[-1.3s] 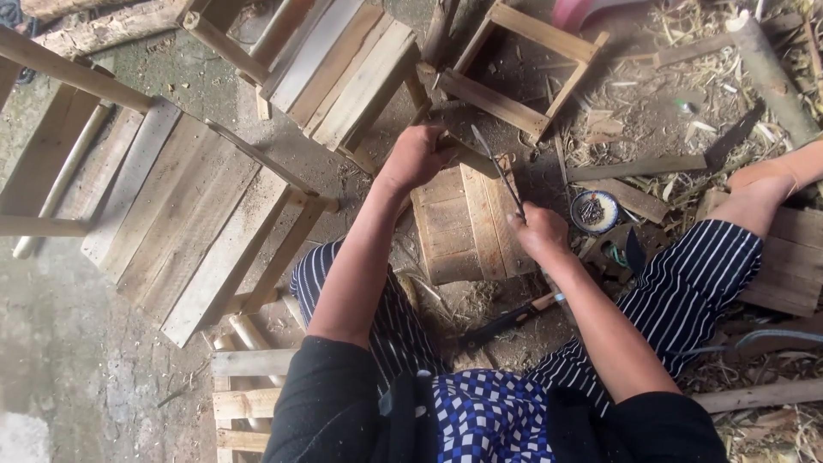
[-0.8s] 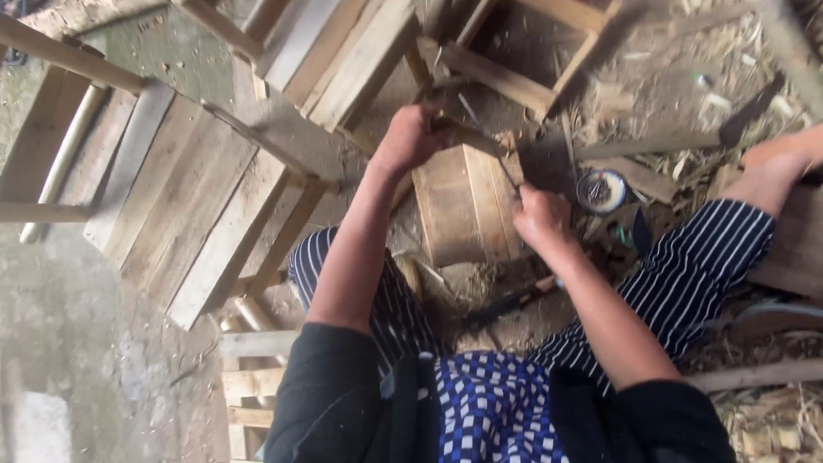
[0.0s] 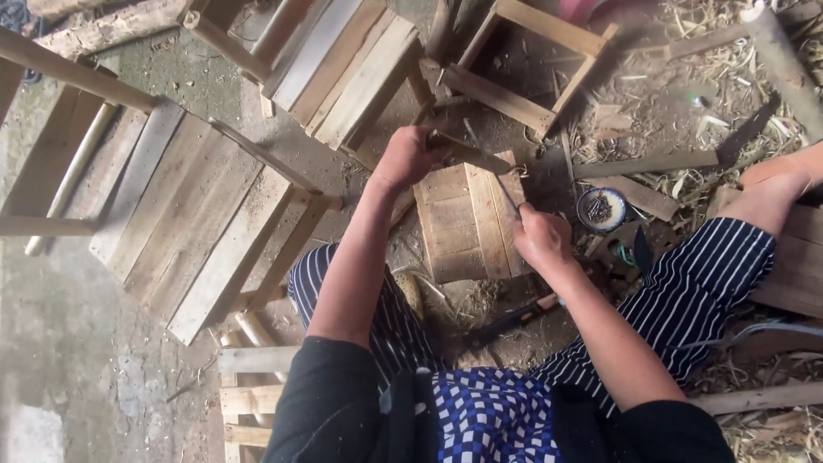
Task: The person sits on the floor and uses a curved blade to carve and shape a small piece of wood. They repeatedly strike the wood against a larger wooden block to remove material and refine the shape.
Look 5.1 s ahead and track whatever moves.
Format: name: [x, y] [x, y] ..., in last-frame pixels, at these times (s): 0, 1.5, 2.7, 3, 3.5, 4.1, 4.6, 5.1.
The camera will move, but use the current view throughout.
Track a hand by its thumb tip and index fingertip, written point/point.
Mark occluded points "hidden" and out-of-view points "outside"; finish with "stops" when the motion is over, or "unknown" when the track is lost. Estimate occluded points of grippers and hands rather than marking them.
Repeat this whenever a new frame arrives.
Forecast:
curved billhook blade with wooden handle: [514, 206] [519, 210] [556, 231] [526, 240] [526, 237] [531, 267] stops
thin greenish wooden slat: [471, 153] [466, 157] [449, 166] [417, 143] [362, 100] [340, 111] stops
thin greenish wooden slat: [646, 163] [646, 163] [646, 163] [646, 163] [646, 163] [646, 163] [646, 163] [663, 174]
left hand: [453, 158]/[440, 153] [453, 159]/[438, 157] [417, 179]/[422, 161] [366, 153]/[368, 142] [313, 149]/[318, 145] [375, 149]/[322, 102] [445, 138]/[417, 87] [467, 157]/[455, 117]
right hand: [516, 224]/[521, 225] [520, 227]/[524, 229] [556, 236]/[544, 248] [533, 248]/[533, 260] [531, 249]/[535, 258] [610, 213]/[616, 206] [614, 196]/[618, 166] [620, 177]/[632, 169]

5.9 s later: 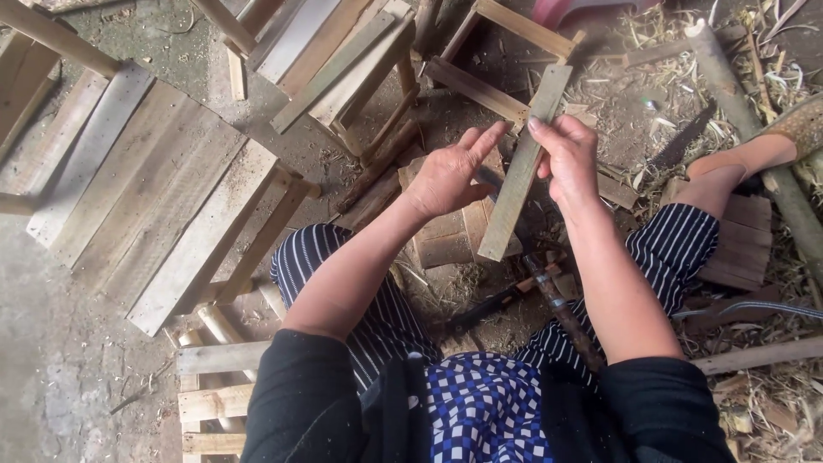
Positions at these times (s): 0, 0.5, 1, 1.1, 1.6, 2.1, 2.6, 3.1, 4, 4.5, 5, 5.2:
curved billhook blade with wooden handle: [517, 247] [517, 247] [517, 247] [517, 247] [517, 219] [523, 230] [527, 210] [513, 214] [516, 208] [508, 217] stops
thin greenish wooden slat: [525, 162] [501, 182] [498, 194] [499, 192] [467, 152] [469, 149] [471, 149] [467, 152] [468, 144] [465, 152] [464, 147] [463, 144]
left hand: [484, 189]/[501, 123] [487, 186]/[509, 160] [497, 188]/[509, 173] [503, 197]/[510, 179] [465, 154]/[466, 155] [468, 137]/[465, 132] [469, 141]/[470, 120] [464, 138]/[459, 125] [460, 142]/[456, 132] [461, 141]/[448, 139] stops
right hand: [527, 115]/[536, 131] [520, 149]/[519, 162] [522, 166]/[520, 179] [524, 167]/[520, 179] [519, 221]/[531, 217] [515, 240]/[517, 233] [519, 227]/[521, 216] [506, 228]/[508, 223] [504, 226]/[512, 223] [503, 234]/[507, 229] stops

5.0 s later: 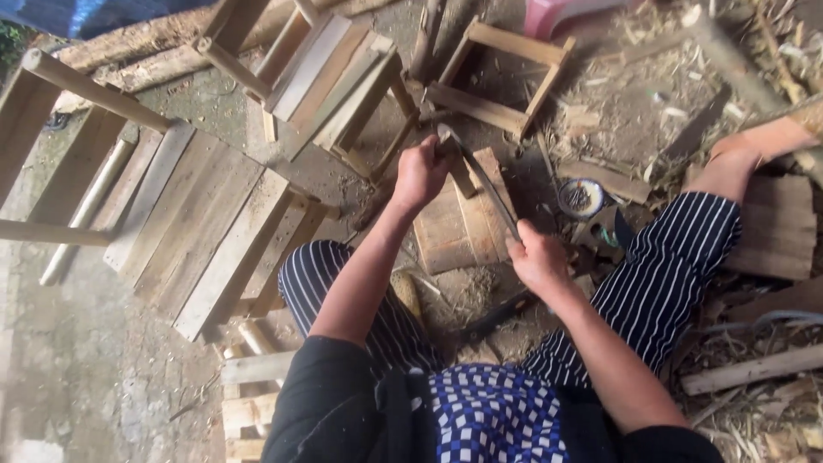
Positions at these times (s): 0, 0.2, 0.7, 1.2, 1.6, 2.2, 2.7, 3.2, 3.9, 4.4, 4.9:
curved billhook blade with wooden handle: [511, 225] [508, 230] [511, 226] [513, 221] [506, 227] [513, 229] [505, 240] [511, 235] [509, 239] [510, 245] [511, 233]
right hand: [509, 247]/[514, 244] [509, 248]/[511, 244] [506, 246]/[512, 244] [510, 240]/[516, 236] [507, 239]/[516, 239] [507, 247]/[513, 244] [508, 254]/[511, 252] [505, 253]/[512, 252] [505, 257]/[516, 260] [512, 262]/[514, 263] [506, 248]/[510, 249]

